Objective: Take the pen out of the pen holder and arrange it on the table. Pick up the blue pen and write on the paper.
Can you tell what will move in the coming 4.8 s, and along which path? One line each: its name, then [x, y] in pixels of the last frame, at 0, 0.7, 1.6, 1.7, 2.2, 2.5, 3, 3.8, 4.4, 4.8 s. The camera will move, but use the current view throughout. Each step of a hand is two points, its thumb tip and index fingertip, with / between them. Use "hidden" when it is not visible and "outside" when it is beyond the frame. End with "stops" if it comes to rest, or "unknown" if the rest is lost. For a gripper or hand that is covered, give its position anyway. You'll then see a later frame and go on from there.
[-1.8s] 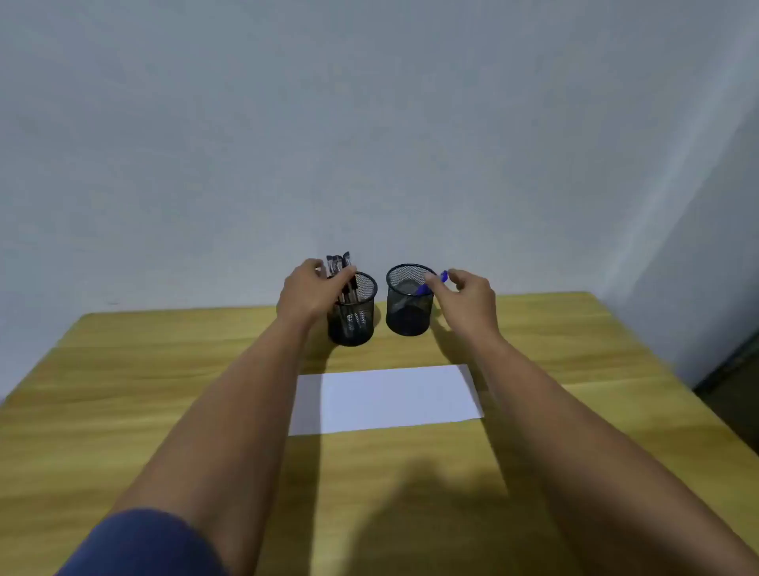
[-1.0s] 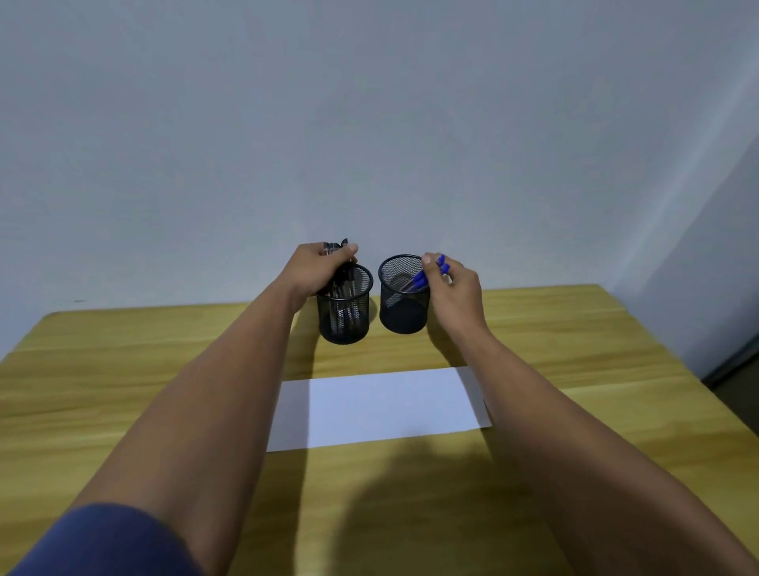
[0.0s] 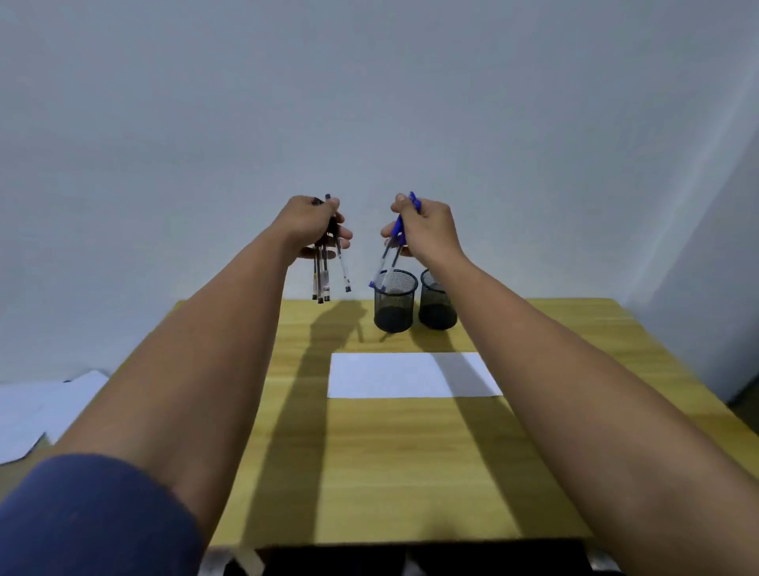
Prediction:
bunch of black pens: [326, 253] [256, 364] stops
blue pen: [396, 252] [301, 367] [310, 370] [308, 364] [302, 372] [305, 346] [396, 302] [482, 299] [396, 361] [418, 376]
blue pen: [390, 243] [288, 356] [288, 348] stops
blue pen cap: hidden hidden hidden hidden hidden hidden [361, 327] [368, 357] [329, 360] [334, 359]
left hand: [334, 199]/[340, 222] [275, 330]/[265, 328] [263, 333]/[256, 328] [257, 328]/[251, 320] [264, 340]/[265, 333] [273, 351]/[283, 319] [354, 335]/[350, 335] [367, 350]/[353, 380] [322, 362]/[316, 363] [360, 390]/[352, 362]
right hand: [401, 195]/[392, 214] [289, 327]/[304, 341] [303, 350]/[308, 343] [301, 346]/[311, 340] [302, 392]/[308, 376] [304, 351]/[321, 355] [382, 301]/[382, 310] [475, 293]/[469, 296] [384, 365]/[384, 353] [408, 383]/[405, 369]

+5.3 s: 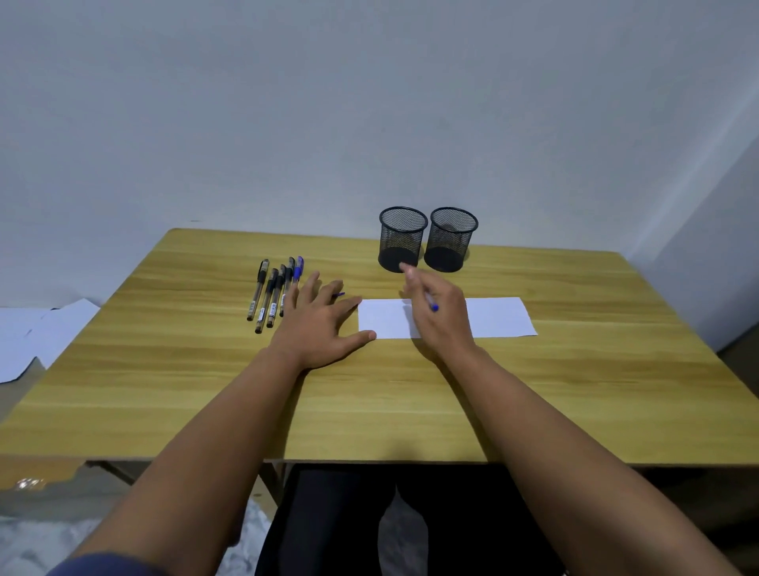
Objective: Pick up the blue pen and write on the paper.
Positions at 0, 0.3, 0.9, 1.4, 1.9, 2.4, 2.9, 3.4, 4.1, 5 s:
blue pen: [426, 293] [401, 267] [396, 285] [393, 285] [395, 284] [396, 284] [397, 282] stops
right hand: [410, 275]/[400, 274] [389, 259]/[378, 272] [368, 278]/[379, 300] [362, 279]/[372, 299] [366, 278]/[375, 299] [368, 279]/[376, 300] [373, 283]/[379, 301] [378, 283]/[384, 299] [381, 284]/[390, 301] [384, 282]/[393, 298]

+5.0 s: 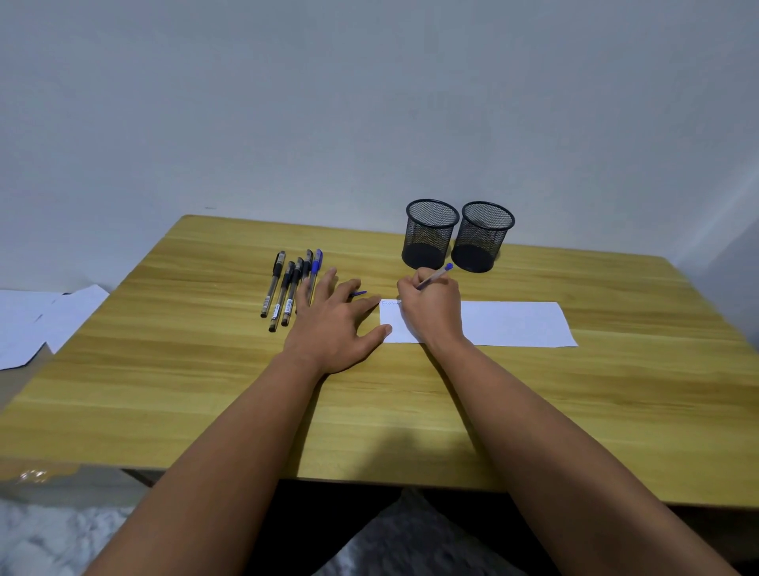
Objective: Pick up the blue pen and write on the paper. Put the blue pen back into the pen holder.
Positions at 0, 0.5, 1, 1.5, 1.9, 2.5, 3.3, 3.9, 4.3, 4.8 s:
blue pen: [427, 280] [446, 277] [460, 255] [452, 261] [464, 271] [479, 288] [544, 178] [508, 201] [497, 221] [490, 224]
blue pen cap: [359, 293] [359, 293] [359, 293] [374, 277] [406, 272] hidden hidden hidden hidden hidden
left hand: [387, 325]/[379, 296] [386, 325]/[378, 296] [342, 296]/[344, 284] [361, 277]/[366, 276] [395, 274]/[400, 271] [437, 243]/[438, 249] [482, 219]/[463, 191] [508, 238]/[465, 227] [511, 241]/[470, 224] [508, 208]/[462, 192]
right hand: [407, 282]/[417, 301] [421, 279]/[428, 295] [426, 236]/[441, 262] [436, 256]/[436, 261] [453, 262]/[452, 269] [474, 294]/[473, 298] [537, 189]/[539, 189] [501, 205]/[507, 208] [507, 210]/[506, 208] [519, 164]/[512, 164]

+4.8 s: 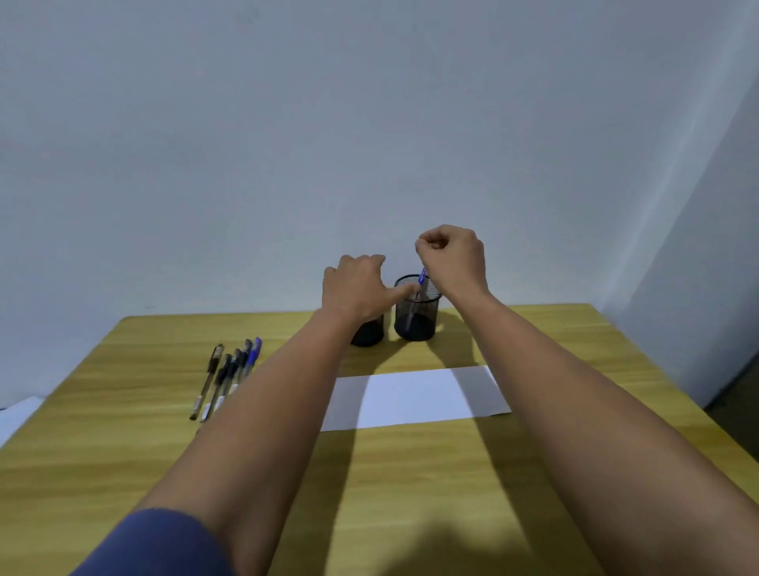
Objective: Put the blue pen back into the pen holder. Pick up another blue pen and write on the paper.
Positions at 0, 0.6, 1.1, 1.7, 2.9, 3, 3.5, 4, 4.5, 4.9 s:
blue pen: [251, 360] [251, 360] [246, 360] [306, 323] [425, 334] [414, 347] [392, 365] [373, 360] stops
blue pen cap: hidden hidden hidden [269, 328] [298, 370] [298, 372] hidden hidden hidden hidden
left hand: [418, 285]/[381, 271] [234, 357]/[243, 350] [230, 364]/[243, 352] [275, 345]/[273, 308] [297, 372]/[289, 371] [299, 374]/[290, 368] [322, 413]/[320, 379] stops
right hand: [422, 245]/[417, 245] [260, 370]/[263, 377] [255, 372]/[265, 364] [322, 314]/[319, 335] [405, 319]/[412, 334] [394, 333]/[402, 348] [373, 353]/[381, 368] [341, 344]/[352, 373] [340, 356]/[357, 379] [339, 361]/[351, 381]

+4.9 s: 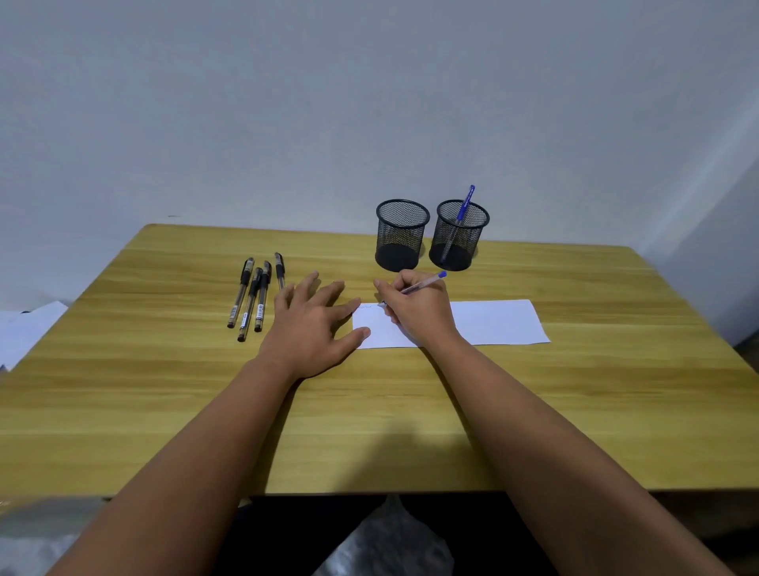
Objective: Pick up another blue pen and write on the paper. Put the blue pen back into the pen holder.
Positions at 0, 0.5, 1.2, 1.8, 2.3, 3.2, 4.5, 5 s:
blue pen cap: hidden [333, 284] [333, 284] [333, 284] [333, 284] [333, 284] [350, 286] [379, 280]
left hand: [365, 329]/[358, 300] [363, 328]/[358, 299] [364, 326]/[357, 299] [365, 327]/[358, 298] [365, 327]/[359, 299] [365, 327]/[358, 299] [339, 283]/[340, 283] [371, 274]/[375, 272]
right hand: [378, 283]/[389, 304] [384, 288]/[395, 307] [388, 283]/[397, 305] [393, 285]/[402, 304] [397, 285]/[404, 305] [401, 283]/[411, 302] [417, 281]/[412, 283] [420, 284]/[416, 283]

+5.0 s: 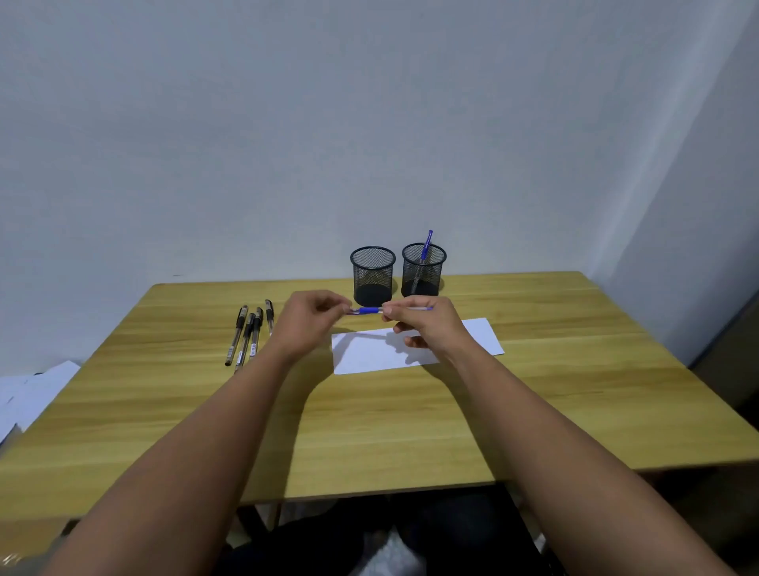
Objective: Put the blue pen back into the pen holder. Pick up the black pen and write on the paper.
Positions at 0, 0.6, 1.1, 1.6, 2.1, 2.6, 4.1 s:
blue pen: [391, 310] [415, 302] [433, 296] [452, 219] [444, 223] [433, 256] [430, 258]
black pen: [270, 316] [270, 316] [270, 316] [270, 316] [270, 316] [270, 316] [349, 274]
left hand: [345, 306]/[348, 305] [374, 281]/[379, 289] [421, 249]/[421, 265] [444, 269]/[406, 253] [439, 272]/[408, 259] [429, 263]/[396, 254] [331, 290]/[331, 287]
right hand: [386, 312]/[383, 311] [415, 307]/[412, 301] [433, 296]/[431, 295] [449, 226]/[453, 226] [441, 227]/[442, 220] [441, 228]/[446, 219] [352, 264]/[351, 274]

